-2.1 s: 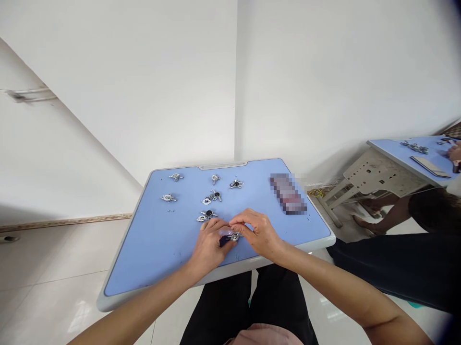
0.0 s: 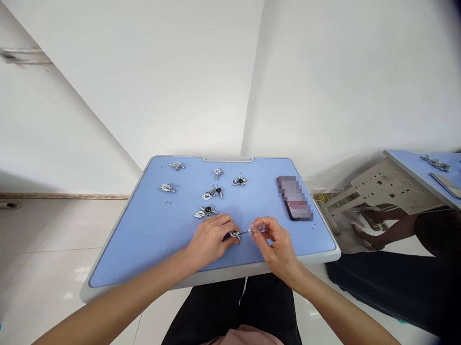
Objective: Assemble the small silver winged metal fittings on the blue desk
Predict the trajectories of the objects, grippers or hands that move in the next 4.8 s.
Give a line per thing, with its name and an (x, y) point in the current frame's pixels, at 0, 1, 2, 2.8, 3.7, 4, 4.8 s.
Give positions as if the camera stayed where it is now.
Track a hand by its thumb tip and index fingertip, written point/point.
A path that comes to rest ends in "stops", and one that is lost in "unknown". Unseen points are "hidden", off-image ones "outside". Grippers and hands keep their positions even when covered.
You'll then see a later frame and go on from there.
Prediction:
small screwdriver: (253, 230) (248, 230) (243, 229) (239, 230) (244, 223) (242, 227) (261, 219)
right hand: (255, 231)/(253, 228) (252, 230)/(246, 227) (248, 221)/(244, 217) (242, 227)/(235, 223) (248, 224)/(240, 202) (241, 226)/(240, 220) (258, 222)/(250, 223)

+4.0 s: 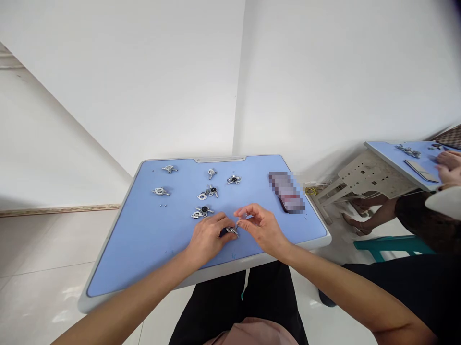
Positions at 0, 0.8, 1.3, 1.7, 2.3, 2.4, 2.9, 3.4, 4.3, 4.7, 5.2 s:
small screwdriver: (239, 221) (257, 212) (252, 219) (247, 225) (242, 231) (243, 231) (245, 232) (248, 224) (265, 224) (275, 224) (258, 216)
silver winged fitting with black hub: (231, 231) (231, 229) (232, 229) (234, 229) (230, 223) (231, 223) (232, 223) (233, 217) (182, 174) stops
small silver ring plate: (232, 230) (232, 227) (232, 227) hidden hidden hidden (193, 175) stops
silver winged fitting with ring plate: (169, 170) (169, 170) (169, 170) (169, 170) (169, 170) (169, 170) (169, 170) (171, 166) (176, 188) (243, 224) (244, 226)
left hand: (233, 231)/(234, 229) (234, 229)/(232, 229) (230, 228)/(234, 229) (231, 225)/(236, 224) (184, 203)/(188, 203) (189, 190)/(193, 190) (195, 179)/(197, 172) (171, 171)/(177, 162) (179, 195)/(184, 186) (243, 229)/(246, 222) (245, 228)/(246, 225)
right hand: (238, 220)/(237, 214) (254, 215)/(247, 217) (239, 232)/(240, 233) (239, 232)/(240, 232) (241, 226)/(242, 231) (242, 226)/(242, 231) (242, 225)/(243, 231) (245, 221)/(245, 226) (201, 150)/(204, 156) (281, 203)/(264, 210) (256, 212)/(256, 219)

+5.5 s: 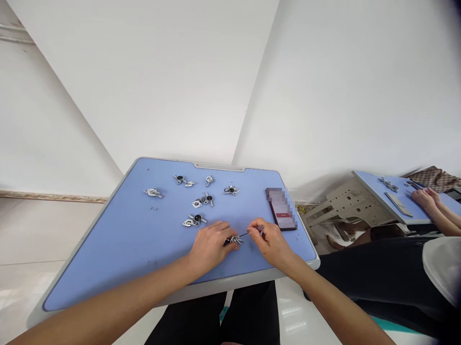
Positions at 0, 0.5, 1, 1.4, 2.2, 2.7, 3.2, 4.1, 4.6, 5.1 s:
right hand: (249, 227)/(248, 233) (248, 226)/(248, 231) (250, 226)/(250, 232) (250, 232)/(250, 235) (251, 236)/(247, 239) (247, 232)/(243, 232) (248, 229)/(241, 229) (246, 226)/(241, 226) (254, 225)/(245, 225) (249, 226)/(243, 220)

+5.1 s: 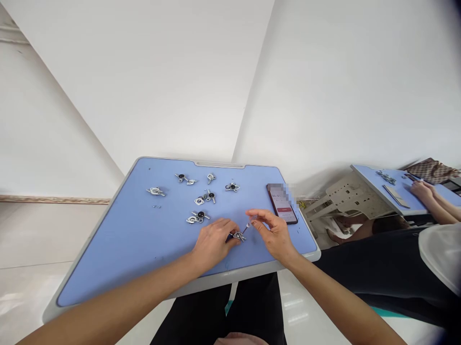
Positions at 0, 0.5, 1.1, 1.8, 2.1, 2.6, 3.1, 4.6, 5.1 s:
right hand: (252, 221)/(247, 215) (254, 224)/(247, 220) (255, 223)/(249, 216) (251, 226)/(242, 222) (252, 225)/(243, 223) (244, 226)/(236, 223) (244, 222)/(244, 201) (230, 242)/(226, 233) (232, 238)/(223, 234)

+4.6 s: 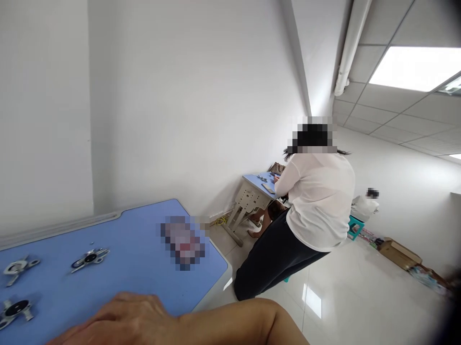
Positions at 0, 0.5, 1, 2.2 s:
right hand: outside outside (78, 343)/(53, 344) (125, 311)/(126, 312)

